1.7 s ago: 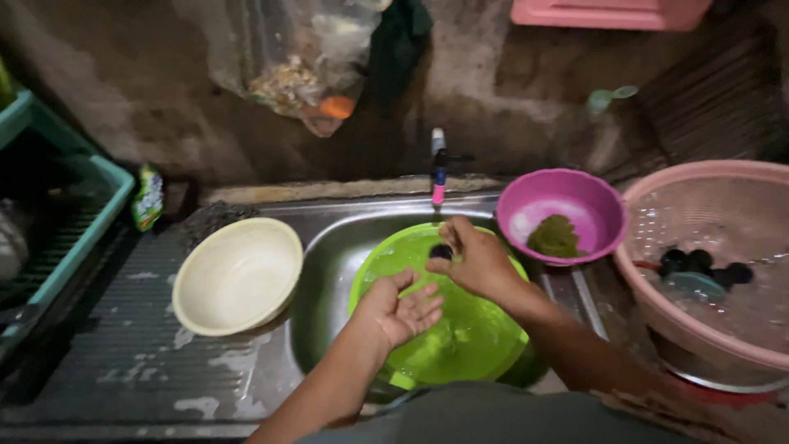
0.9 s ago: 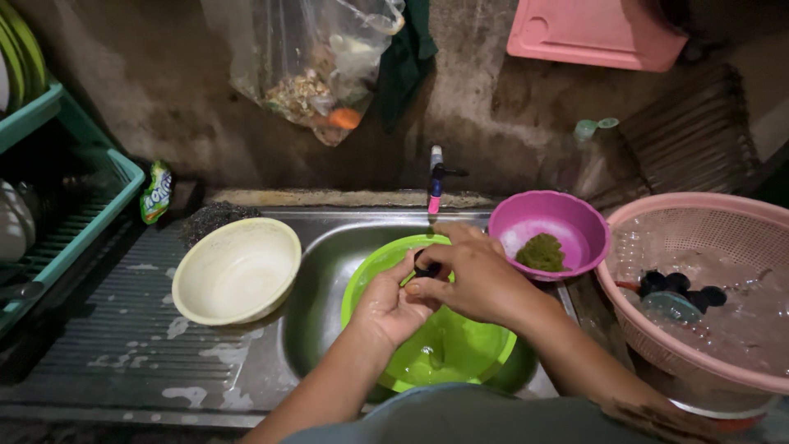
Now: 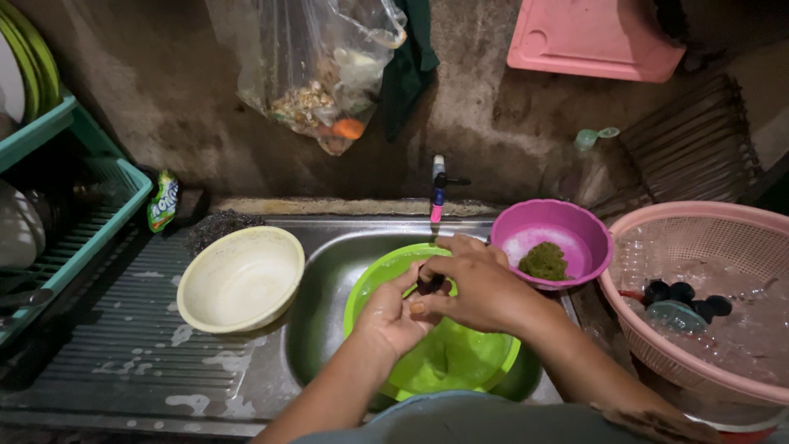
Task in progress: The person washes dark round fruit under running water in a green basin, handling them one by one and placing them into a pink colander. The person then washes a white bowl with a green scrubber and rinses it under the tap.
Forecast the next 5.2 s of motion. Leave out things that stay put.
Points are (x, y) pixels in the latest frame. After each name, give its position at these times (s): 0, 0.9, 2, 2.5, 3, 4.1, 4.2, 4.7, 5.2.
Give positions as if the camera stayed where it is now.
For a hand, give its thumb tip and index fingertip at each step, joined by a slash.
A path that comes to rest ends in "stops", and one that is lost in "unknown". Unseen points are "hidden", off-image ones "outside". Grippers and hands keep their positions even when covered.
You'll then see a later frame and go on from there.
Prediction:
small black round cap: (430, 282) (433, 283) (434, 279) (435, 277) (440, 279) (433, 258) (430, 259) (440, 266) (433, 269)
left hand: (413, 266)/(426, 268) (414, 269)/(427, 270) (417, 263)/(433, 266) (417, 263)/(431, 263) (421, 271)/(437, 276) (404, 276)/(416, 281) (407, 263)/(426, 265) (416, 255)/(427, 254) (415, 260)/(426, 254)
right hand: (416, 314)/(426, 281) (424, 321)/(428, 280) (436, 319)/(440, 284) (441, 315)/(444, 279) (429, 299)/(439, 285) (423, 271)/(440, 249) (420, 272)/(437, 248) (419, 280)/(432, 268) (420, 294)/(429, 264)

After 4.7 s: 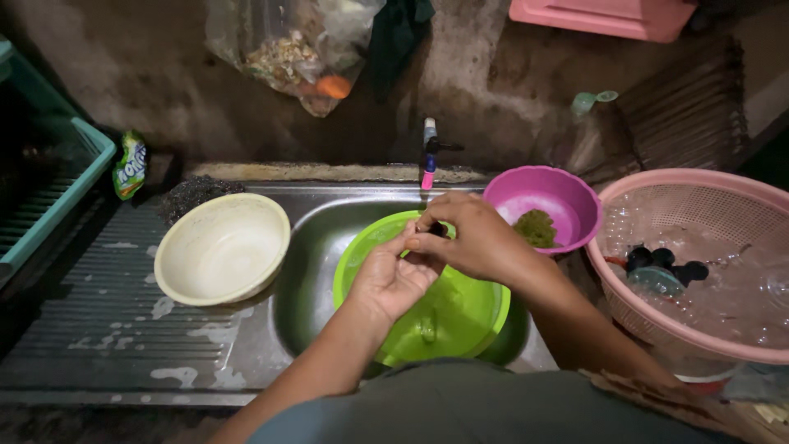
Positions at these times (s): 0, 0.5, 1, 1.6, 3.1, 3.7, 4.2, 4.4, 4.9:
small black round cap: (434, 231) (426, 235) (425, 239) (421, 242) (421, 243) (410, 253) (402, 260) (406, 233) (420, 238)
left hand: (408, 220)/(419, 219) (407, 224)/(418, 219) (407, 221)/(420, 218) (403, 228)/(414, 224) (405, 233)/(416, 231) (386, 275)/(394, 284) (381, 277)/(387, 283) (409, 251)/(413, 248) (393, 263)/(391, 252)
right hand: (413, 245)/(426, 233) (413, 260)/(422, 228) (414, 268)/(422, 230) (416, 279)/(419, 235) (420, 283)/(426, 246) (423, 313)/(446, 321) (404, 278)/(401, 256) (400, 251)/(390, 222) (409, 263)/(408, 229)

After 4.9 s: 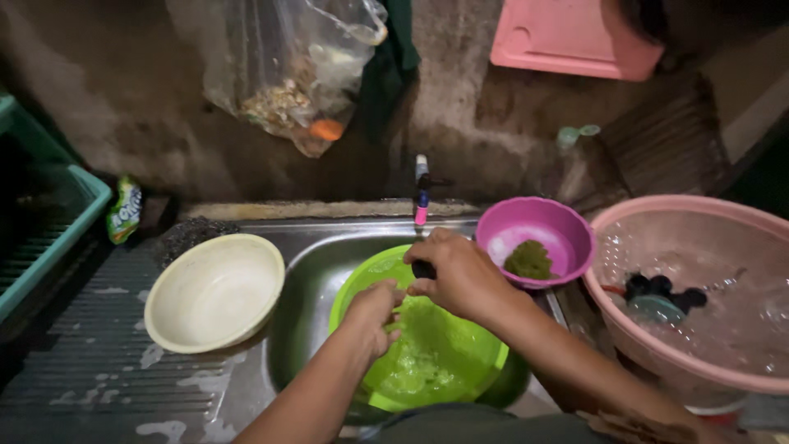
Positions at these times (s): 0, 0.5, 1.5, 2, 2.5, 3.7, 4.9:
small black round cap: (423, 269) (457, 288) (710, 307) hidden hidden hidden hidden
metal tongs: (430, 349) (430, 349) (430, 349) (430, 349) (430, 349) (442, 314) (430, 341)
left hand: (397, 294)/(395, 284) (428, 305)/(426, 261) (666, 322)/(680, 285) (716, 301)/(716, 261) (547, 314)/(537, 283) (431, 332)/(433, 338) (416, 303)/(408, 303)
right hand: (413, 295)/(410, 261) (450, 299)/(447, 272) (701, 314)/(709, 294) (757, 278)/(750, 253) (567, 309)/(562, 298) (434, 359)/(436, 350) (420, 302)/(426, 298)

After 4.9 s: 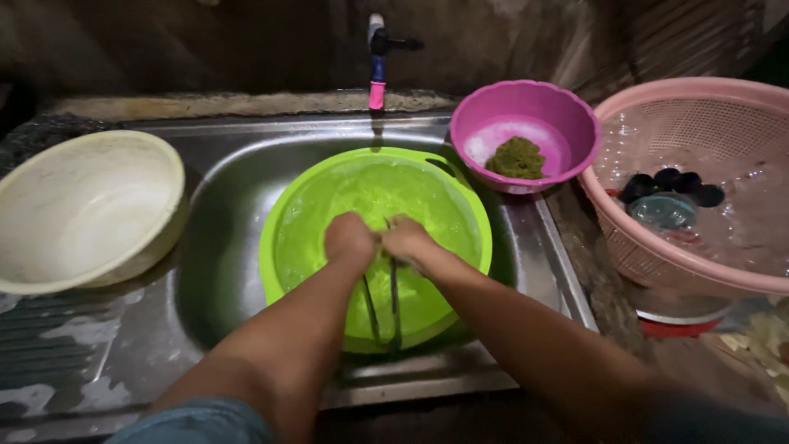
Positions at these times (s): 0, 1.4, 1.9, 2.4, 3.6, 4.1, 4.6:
metal tongs: (381, 286) outside outside hidden hidden hidden hidden
left hand: (370, 237)/(361, 236) outside/(200, 8) outside unknown

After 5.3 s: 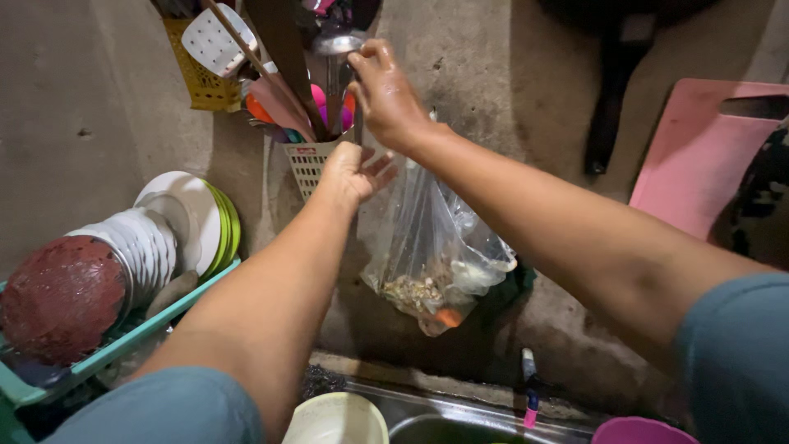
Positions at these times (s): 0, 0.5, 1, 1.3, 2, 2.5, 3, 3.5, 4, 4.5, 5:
white plastic bowl: (335, 423) (335, 423) (335, 423) (335, 423) (335, 423) (335, 423) (335, 423) (335, 423) (335, 423) outside (430, 433)
left hand: (369, 151)/(373, 144) (360, 145)/(365, 142) (375, 159)/(381, 163) (409, 205)/(383, 191) (499, 412)/(474, 370) outside outside outside outside outside outside
right hand: (354, 86)/(349, 53) (343, 152)/(328, 113) (366, 163)/(366, 127) (408, 201)/(416, 167) (500, 403)/(513, 364) outside/(551, 440) outside outside outside outside outside

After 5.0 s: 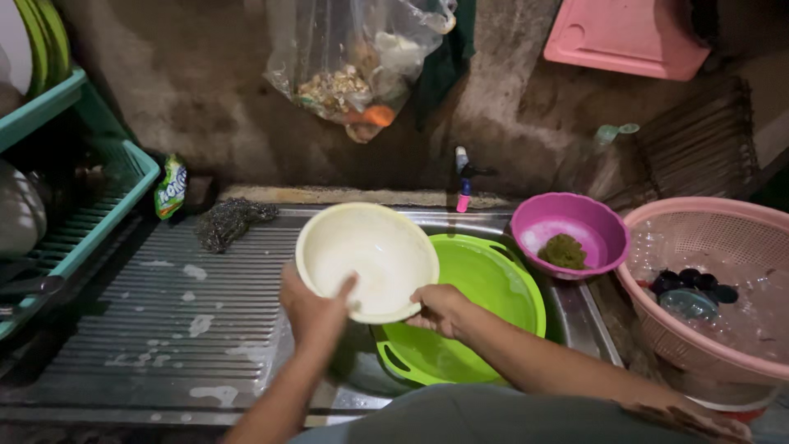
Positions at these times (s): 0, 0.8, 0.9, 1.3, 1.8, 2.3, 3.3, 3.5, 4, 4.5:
white plastic bowl: (367, 263) (329, 273) (331, 274) (338, 241) (450, 272) (450, 264) (439, 241) (431, 237) (421, 236) (427, 239)
green scrubber: (562, 253) (562, 253) (562, 253) (562, 253) (556, 255) (542, 221) (437, 249) (414, 272) (424, 274) (437, 246)
left hand: (352, 282)/(285, 263) (310, 295)/(265, 258) (311, 295)/(271, 256) (328, 275)/(286, 222) (410, 304)/(417, 301) (402, 280)/(410, 285) (384, 233)/(407, 230) (374, 230)/(403, 227) (358, 227)/(389, 223) (363, 222)/(391, 221)
right hand: (412, 296)/(405, 296) (397, 277)/(378, 285) (371, 261)/(356, 270) (494, 246)/(497, 241) (542, 254)/(544, 236) (531, 214)/(529, 204) (456, 239)/(432, 228) (441, 287)/(426, 277) (456, 273)/(440, 265) (458, 243)/(441, 238)

